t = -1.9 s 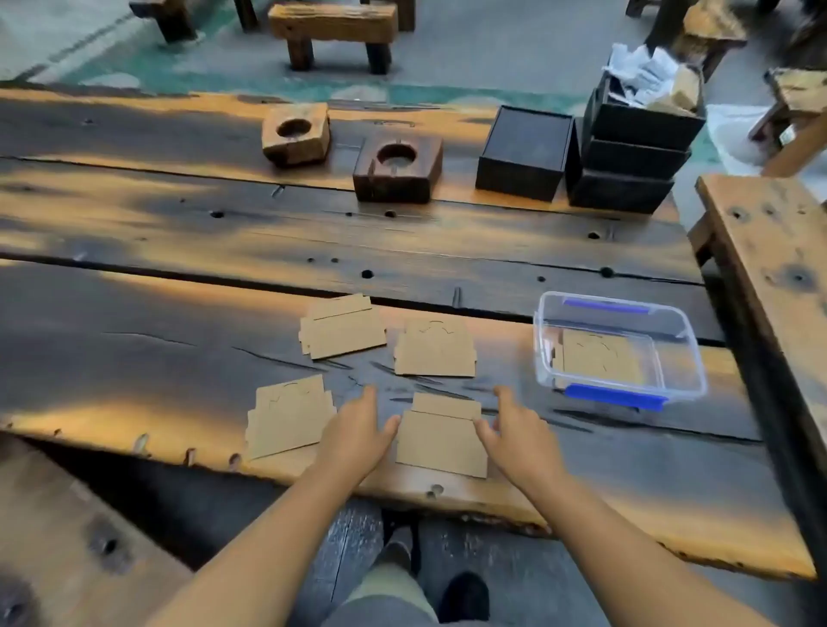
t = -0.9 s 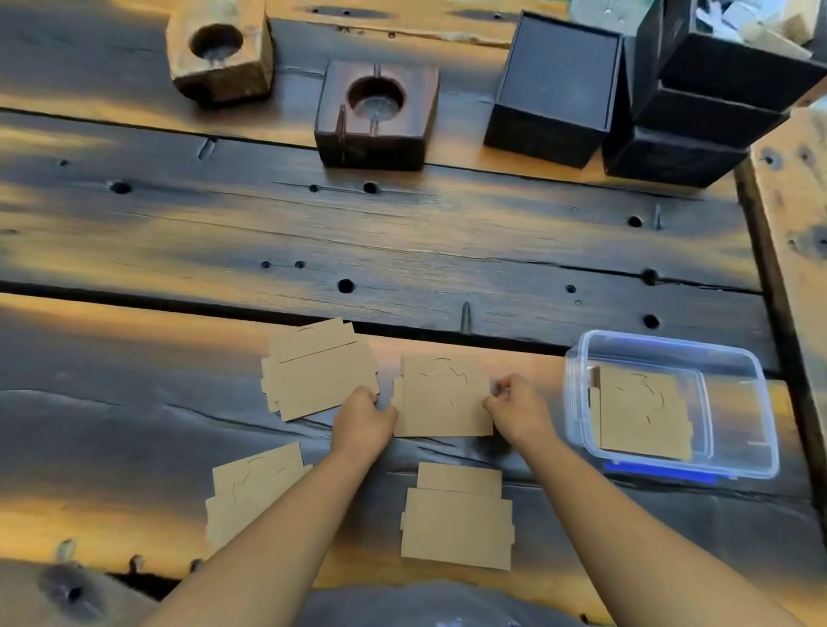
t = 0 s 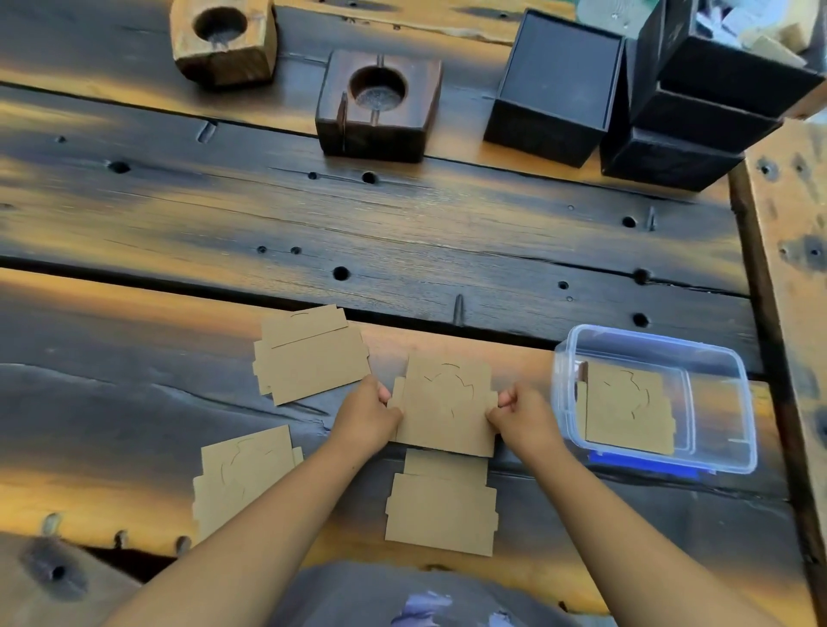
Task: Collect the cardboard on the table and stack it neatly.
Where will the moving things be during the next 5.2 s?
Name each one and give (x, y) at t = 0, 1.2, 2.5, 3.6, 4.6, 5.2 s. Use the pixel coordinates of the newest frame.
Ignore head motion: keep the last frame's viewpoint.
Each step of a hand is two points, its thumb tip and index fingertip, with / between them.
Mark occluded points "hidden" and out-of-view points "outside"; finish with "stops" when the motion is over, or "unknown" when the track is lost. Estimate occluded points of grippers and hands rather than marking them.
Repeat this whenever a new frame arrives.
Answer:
brown die-cut cardboard piece: (445, 405) (440, 502) (377, 441) (307, 352) (301, 353) (250, 436)
brown cardboard piece with flap: (310, 354) (310, 354) (310, 354) (310, 354) (295, 389) (245, 490)
left hand: (394, 408)/(386, 404) (388, 507)/(379, 503) (328, 468)/(319, 459) (267, 364)/(257, 356) (266, 369)/(255, 360) (210, 464)/(198, 459)
right hand: (496, 413)/(499, 411) (502, 508)/(497, 506) (439, 438)/(431, 431) (349, 345)/(355, 338) (342, 351)/(353, 339) (300, 425)/(310, 415)

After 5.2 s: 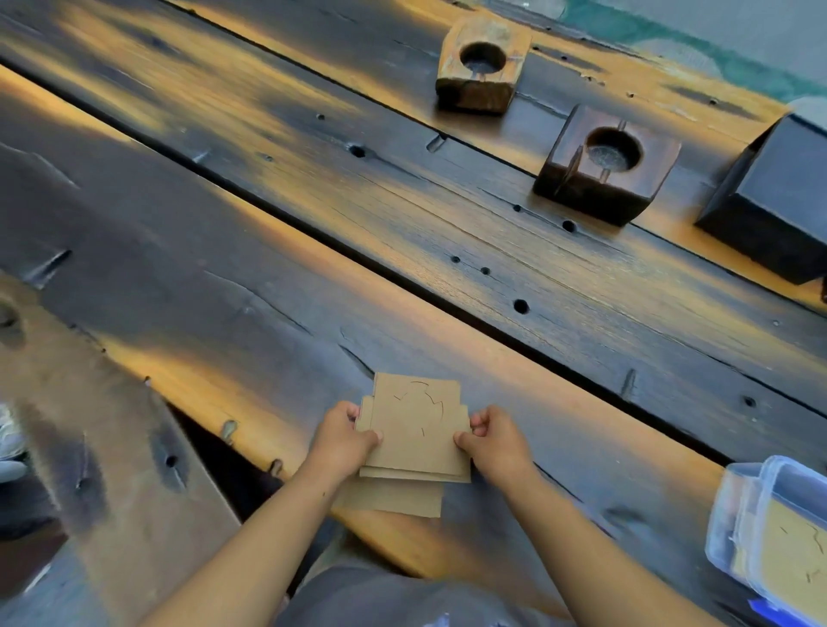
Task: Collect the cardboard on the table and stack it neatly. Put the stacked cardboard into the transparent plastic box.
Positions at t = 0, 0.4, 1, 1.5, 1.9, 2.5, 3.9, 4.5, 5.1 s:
brown die-cut cardboard piece: (413, 425) (390, 464) (391, 467) (399, 464) (456, 440) (637, 489) (793, 560) (776, 556) outside
left hand: (380, 436)/(369, 427) (349, 474)/(341, 461) (346, 479)/(338, 462) (360, 476)/(356, 462) (421, 443)/(405, 429) (620, 494)/(603, 477) (808, 571)/(771, 544) (797, 581)/(758, 551) outside
right hand: (460, 434)/(470, 429) (433, 476)/(442, 469) (438, 481)/(448, 472) (436, 477)/(449, 475) (495, 463)/(508, 466) (715, 536)/(737, 548) outside outside outside

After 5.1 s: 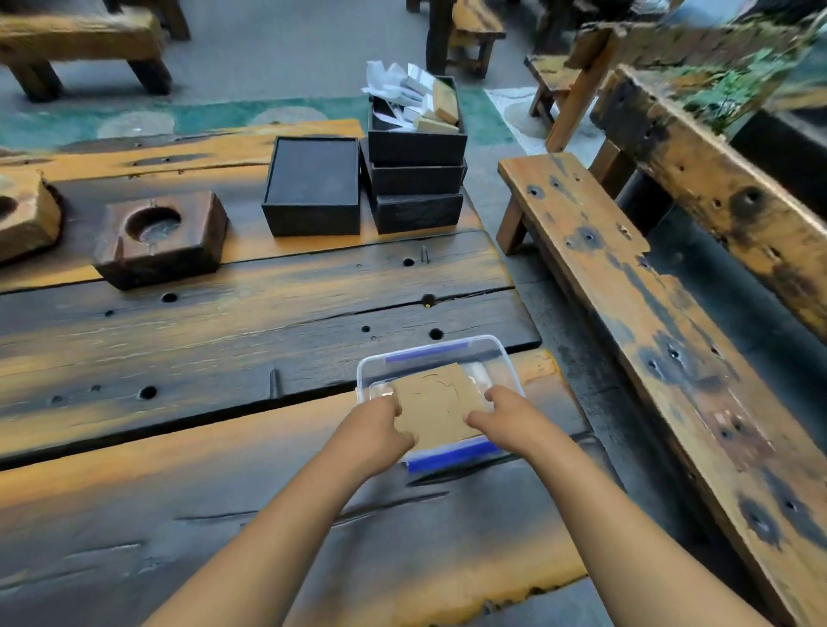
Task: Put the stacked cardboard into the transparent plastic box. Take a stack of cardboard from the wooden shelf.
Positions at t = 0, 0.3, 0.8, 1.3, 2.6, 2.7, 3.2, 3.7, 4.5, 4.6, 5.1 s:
left hand: (414, 430)/(398, 406) (424, 473)/(419, 445) outside unknown
right hand: (466, 412)/(484, 400) (485, 492)/(504, 492) outside unknown

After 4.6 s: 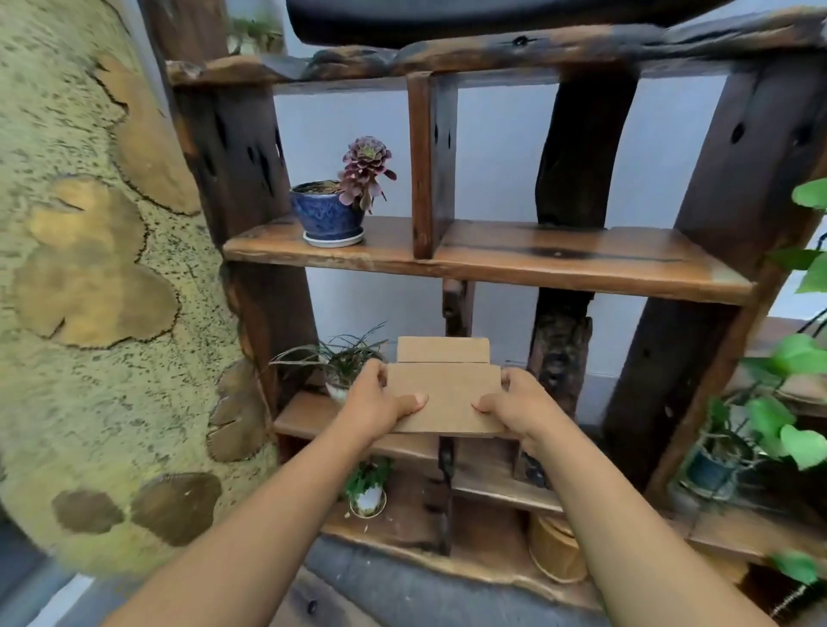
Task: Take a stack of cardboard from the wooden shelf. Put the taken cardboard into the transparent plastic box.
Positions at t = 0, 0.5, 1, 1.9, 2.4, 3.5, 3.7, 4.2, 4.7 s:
thick stack of brown cardboard: (443, 388) outside outside hidden hidden hidden hidden hidden hidden
left hand: (427, 397)/(398, 380) outside outside unknown
right hand: (473, 400)/(482, 384) outside/(245, 622) outside unknown

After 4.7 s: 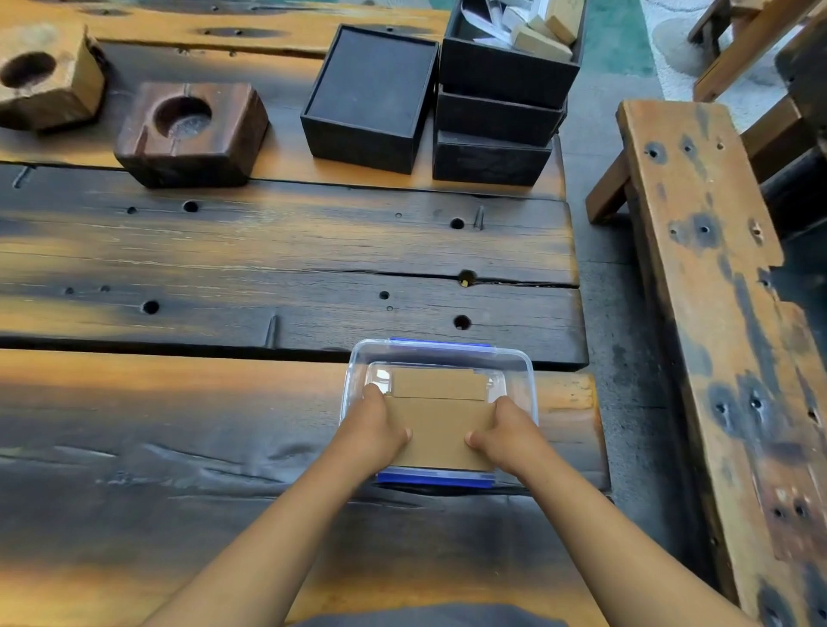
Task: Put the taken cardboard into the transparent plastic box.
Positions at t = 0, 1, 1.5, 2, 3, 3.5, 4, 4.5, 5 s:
thick stack of brown cardboard: (438, 419) (438, 419) (438, 418) (437, 423) (438, 427) (439, 430) stops
left hand: (410, 424)/(385, 403) (412, 427)/(384, 395) (429, 416)/(401, 402) (428, 422)/(410, 409) (429, 428)/(413, 413) (429, 433)/(411, 417) (432, 434)/(408, 418) (422, 448)/(405, 425) (409, 439)/(408, 419)
right hand: (466, 433)/(488, 420) (466, 433)/(481, 405) (443, 405)/(463, 396) (446, 412)/(457, 404) (452, 428)/(459, 396) (450, 428)/(462, 402) (451, 432)/(464, 401) (447, 432)/(462, 405) (454, 435)/(472, 414)

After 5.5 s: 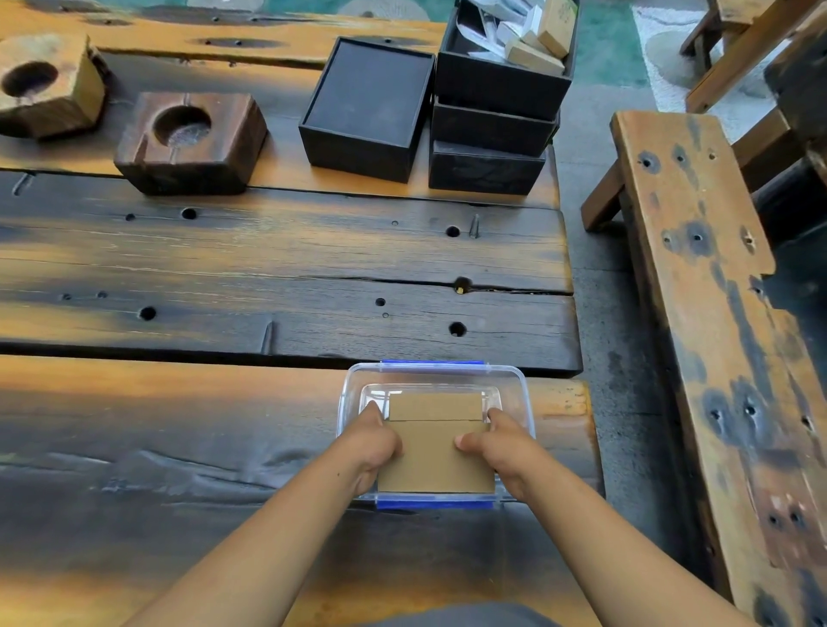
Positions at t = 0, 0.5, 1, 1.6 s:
left hand: (393, 453)/(402, 422) (398, 451)/(392, 404) (395, 451)/(397, 410) (399, 451)/(382, 413)
right hand: (453, 443)/(463, 427) (451, 444)/(462, 425) (458, 450)/(464, 422) (459, 450)/(480, 415)

